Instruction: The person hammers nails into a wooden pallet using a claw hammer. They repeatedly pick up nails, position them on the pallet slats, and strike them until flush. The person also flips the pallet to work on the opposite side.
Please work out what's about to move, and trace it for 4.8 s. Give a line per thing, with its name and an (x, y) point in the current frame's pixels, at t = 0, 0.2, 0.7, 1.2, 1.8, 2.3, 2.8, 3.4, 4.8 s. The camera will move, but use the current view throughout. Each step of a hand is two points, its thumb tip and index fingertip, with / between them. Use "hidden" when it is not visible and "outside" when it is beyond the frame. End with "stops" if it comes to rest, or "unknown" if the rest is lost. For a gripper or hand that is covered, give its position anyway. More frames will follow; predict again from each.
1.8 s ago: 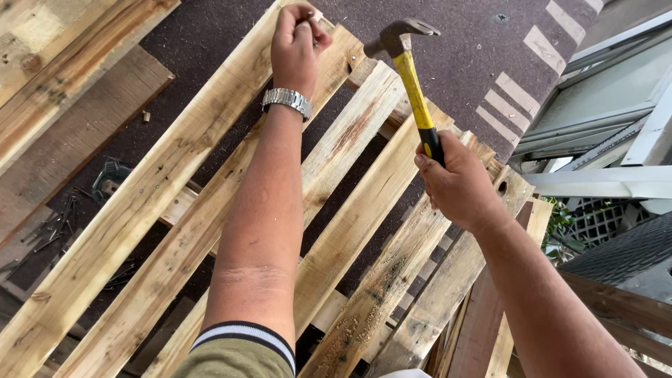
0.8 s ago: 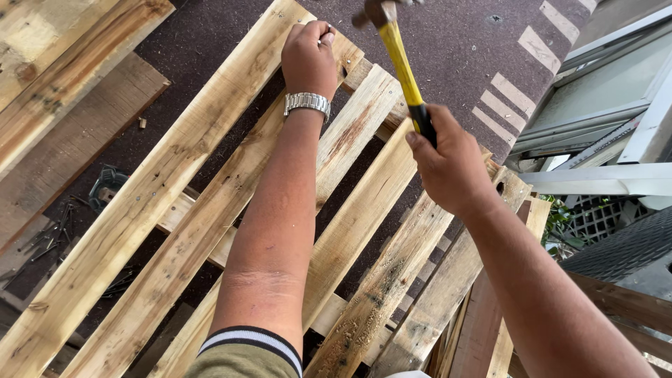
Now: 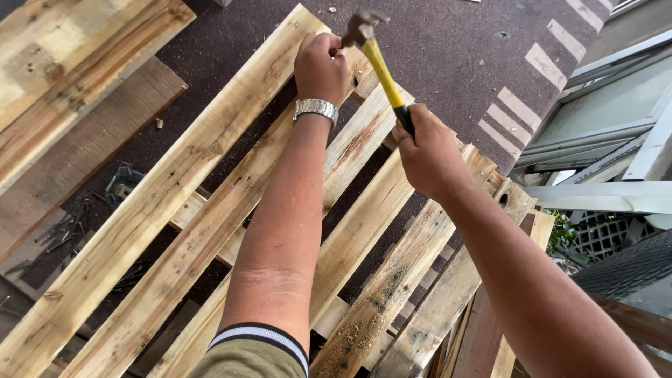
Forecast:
claw hammer with yellow and black handle: (385, 80) (493, 10) (592, 26) (379, 88) (565, 51) (539, 90) (449, 108) (458, 95) (430, 102)
left hand: (337, 42)/(340, 38) (303, 57)/(306, 52) (284, 83)/(293, 81) (283, 77)/(292, 67) (347, 72)/(347, 68) (382, 88)/(382, 88) (378, 83)/(379, 81) (62, 196)/(64, 185) (82, 196)/(69, 193)
right hand: (393, 119)/(397, 126) (458, 77)/(463, 75) (491, 58)/(484, 56) (417, 104)/(416, 110) (504, 130)/(517, 127) (493, 169)/(502, 168) (441, 167)/(448, 174) (442, 162)/(451, 166) (442, 152)/(442, 157)

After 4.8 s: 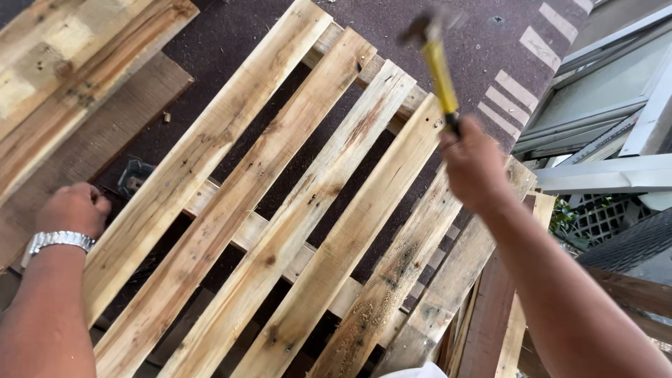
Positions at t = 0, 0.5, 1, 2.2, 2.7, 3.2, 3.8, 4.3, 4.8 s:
claw hammer with yellow and black handle: (442, 82) (434, 115) (612, 99) (417, 111) (495, 85) (423, 87) (531, 177) (491, 137) (473, 147)
small handful of nails: hidden (74, 201) hidden (248, 272) (252, 272) hidden hidden hidden hidden
left hand: (107, 194)/(95, 191) (51, 175)/(56, 175) unknown
right hand: (456, 131)/(456, 137) (448, 170)/(449, 171) (493, 142)/(492, 148) (436, 161)/(441, 162) (461, 132)/(463, 139) (438, 147)/(444, 149) (517, 221)/(518, 229) (495, 195)/(499, 194) (493, 202)/(490, 204)

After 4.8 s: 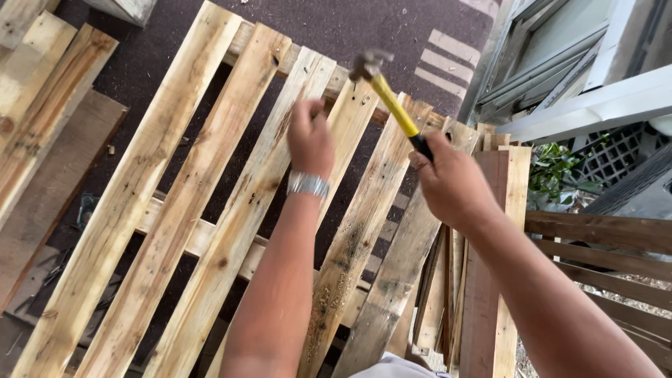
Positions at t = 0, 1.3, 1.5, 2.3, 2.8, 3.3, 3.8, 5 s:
claw hammer with yellow and black handle: (394, 107) (528, 62) (382, 122) (406, 131) (500, 233) (507, 108) (533, 120) hidden
small handful of nails: hidden (304, 150) (305, 143) (312, 137) hidden hidden hidden hidden
left hand: (323, 115)/(324, 105) (303, 151)/(307, 146) (305, 149)/(312, 149) (320, 137)/(323, 134) (401, 105)/(399, 99) (402, 112)/(400, 108) (400, 114)/(398, 110) (368, 183)/(370, 181)
right hand: (422, 159)/(424, 162) (473, 139)/(461, 134) (416, 146)/(419, 145) (420, 184)/(431, 183) (493, 278)/(495, 283) (501, 187)/(509, 174) (503, 183)/(500, 185) (566, 194)/(551, 172)

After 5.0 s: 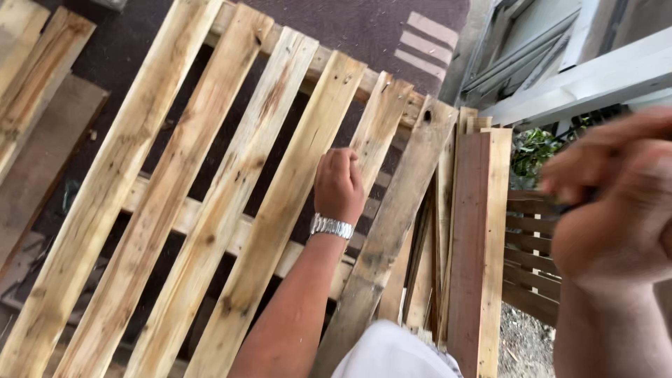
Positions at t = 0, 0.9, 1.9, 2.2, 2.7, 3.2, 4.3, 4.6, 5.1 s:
claw hammer with yellow and black handle: hidden (414, 120) (423, 358) (394, 367) (369, 316) (396, 349) outside outside outside
left hand: (353, 159)/(354, 156) (340, 162)/(344, 149) outside/(292, 377) outside outside (55, 261)/(40, 256) (65, 216)/(68, 218) (93, 234)/(86, 223) (95, 221)/(90, 220)
right hand: (531, 150)/(518, 132) (462, 164)/(452, 157) outside outside (371, 353)/(374, 351) (369, 362)/(377, 366) outside outside outside

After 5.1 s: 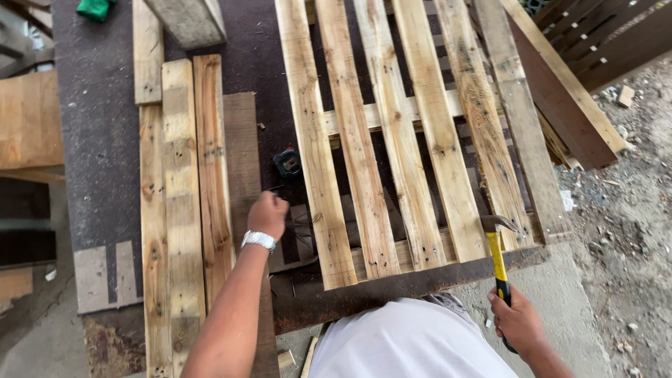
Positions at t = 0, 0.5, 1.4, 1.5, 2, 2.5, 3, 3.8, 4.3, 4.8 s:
claw hammer with yellow and black handle: (497, 257) (501, 250) (515, 214) (517, 209) (535, 187) (539, 175) (541, 126) (563, 106) outside (547, 126)
bunch of dark nails: (277, 198) (265, 214) (441, 200) (448, 203) (461, 174) hidden hidden hidden hidden hidden
steel nail: hidden hidden hidden hidden (470, 152) (470, 107) (480, 103) stops
left hand: (280, 200)/(275, 204) (261, 208)/(265, 209) (443, 183)/(448, 179) (447, 186)/(450, 182) (462, 158)/(463, 149) (470, 115)/(470, 116) (480, 104)/(479, 105) (477, 108)/(476, 107) (486, 155)/(465, 160) (483, 108)/(477, 96)
right hand: (491, 296)/(492, 300) (492, 289)/(493, 293) (526, 251)/(525, 253) (531, 246)/(531, 249) (546, 226)/(544, 229) (548, 211)/(546, 215) (560, 157)/(555, 158) (570, 130)/(572, 134) (639, 107)/(639, 105) (561, 157)/(559, 160)

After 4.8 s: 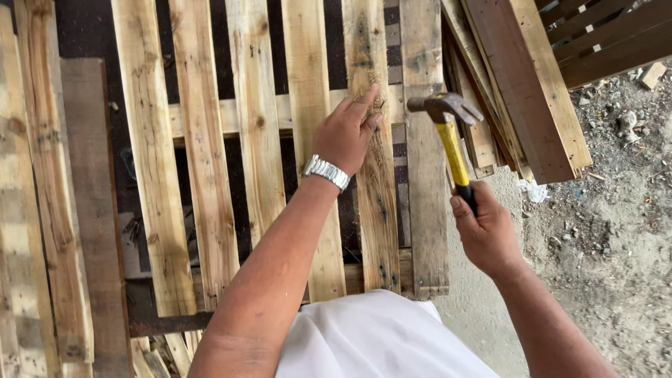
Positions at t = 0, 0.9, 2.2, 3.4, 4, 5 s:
claw hammer with yellow and black handle: (453, 153) (435, 155) (531, 113) (499, 46) (514, 124) (497, 76)
left hand: (378, 117)/(376, 98) (367, 91)/(371, 88) (374, 98)/(376, 95) (382, 174)/(366, 174) (378, 175)/(366, 176) (369, 172)/(360, 170)
right hand: (455, 198)/(458, 199) (441, 195)/(442, 192) (474, 154)/(481, 154) (490, 140)/(497, 153) (448, 143)/(452, 149) (451, 139)/(461, 140)

